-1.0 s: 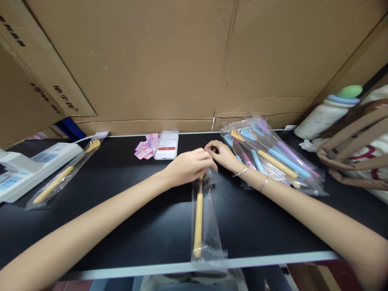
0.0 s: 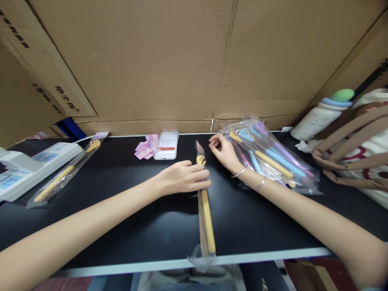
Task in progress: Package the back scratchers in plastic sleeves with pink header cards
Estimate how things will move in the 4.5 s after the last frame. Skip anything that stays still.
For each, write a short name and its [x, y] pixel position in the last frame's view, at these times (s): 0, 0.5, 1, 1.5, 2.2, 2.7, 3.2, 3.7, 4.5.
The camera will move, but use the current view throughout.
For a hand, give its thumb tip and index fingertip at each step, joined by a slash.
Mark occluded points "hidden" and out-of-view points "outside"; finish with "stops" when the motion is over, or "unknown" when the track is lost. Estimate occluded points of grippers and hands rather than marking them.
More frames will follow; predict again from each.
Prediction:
yellow back scratcher in clear sleeve with pink header card: [204, 198] [201, 197] [198, 198] [201, 192] stops
left hand: [204, 179]/[202, 184] [199, 180]/[202, 180] [189, 183]/[203, 184] [184, 179]/[201, 176] [182, 174]/[194, 165] stops
right hand: [211, 145]/[210, 142] [202, 155]/[199, 157] [204, 153]/[201, 153] [204, 152]/[199, 150] [203, 157]/[200, 152] stops

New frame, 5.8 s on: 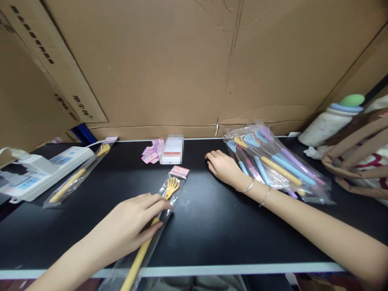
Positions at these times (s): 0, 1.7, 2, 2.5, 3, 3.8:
yellow back scratcher in clear sleeve with pink header card: [154, 226] [92, 171] [91, 171] [95, 171] stops
left hand: [160, 219]/[170, 211] [105, 171]/[114, 169] [120, 160]/[117, 148] [193, 167]/[198, 162] [192, 169]/[197, 170] [191, 169]/[197, 170]

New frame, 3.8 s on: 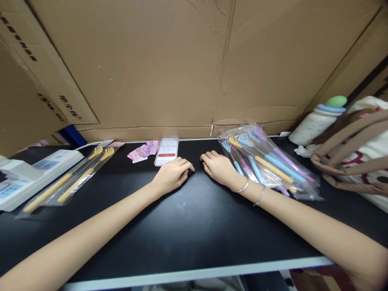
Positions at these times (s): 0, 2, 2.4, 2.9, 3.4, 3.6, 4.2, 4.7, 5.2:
purple back scratcher in clear sleeve: [279, 154] hidden [224, 167] [210, 178] [208, 181] [206, 182] [202, 181] [201, 180] [202, 188]
left hand: [187, 170]/[192, 171] [187, 170]/[193, 170] [187, 170]/[193, 170] [186, 170]/[191, 169] [188, 173]/[200, 170] [187, 173]/[199, 171] [187, 171]/[195, 168] [190, 180]/[198, 176] [181, 169]/[185, 175]

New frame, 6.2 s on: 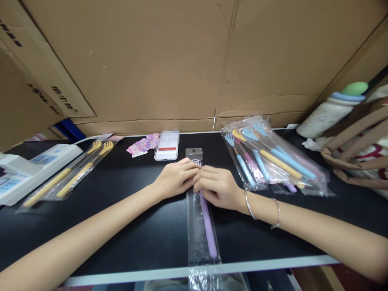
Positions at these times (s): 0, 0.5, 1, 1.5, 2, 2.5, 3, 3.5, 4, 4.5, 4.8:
left hand: [196, 176]/[200, 176] [195, 178]/[205, 182] [196, 179]/[205, 182] [194, 171]/[202, 166] [194, 169]/[198, 157] [195, 169]/[198, 156] [196, 169]/[199, 158] stops
right hand: [203, 184]/[196, 193] [205, 164]/[201, 165] [203, 163]/[197, 159] [201, 163]/[196, 157] [203, 162]/[198, 153] [203, 162]/[198, 154] [205, 160]/[200, 154] [204, 162]/[198, 158] stops

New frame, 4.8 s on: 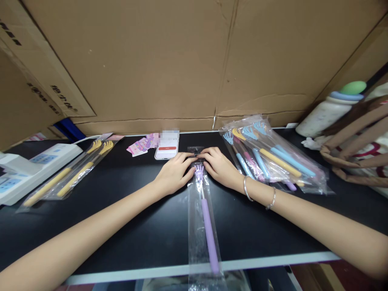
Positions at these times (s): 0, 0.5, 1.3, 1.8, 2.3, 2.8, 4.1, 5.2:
right hand: [205, 162]/[197, 159] [205, 162]/[197, 154] [205, 163]/[198, 159] [206, 163]/[198, 158] [207, 163]/[197, 158] [206, 164]/[196, 158] [200, 154]/[196, 155] [195, 151]/[197, 152]

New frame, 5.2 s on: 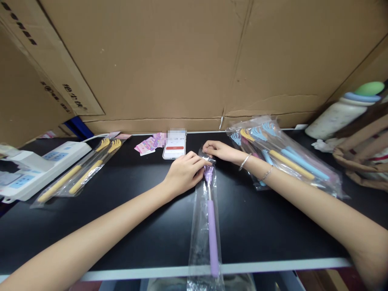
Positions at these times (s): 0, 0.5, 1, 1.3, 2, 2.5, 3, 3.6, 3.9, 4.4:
left hand: [203, 168]/[209, 165] [201, 168]/[208, 166] [200, 167]/[208, 166] [199, 166]/[208, 165] [198, 167]/[208, 166] [199, 167]/[208, 166] [198, 159]/[203, 151] [212, 151]/[210, 143] [212, 152]/[209, 143] [210, 153]/[207, 143]
right hand: [204, 151]/[205, 152] [204, 151]/[206, 152] [205, 151]/[205, 153] [205, 151]/[206, 153] [207, 154]/[206, 156] [207, 151]/[202, 154] [209, 151]/[204, 151] [207, 144]/[203, 144] [207, 146]/[202, 145] [207, 146]/[200, 145]

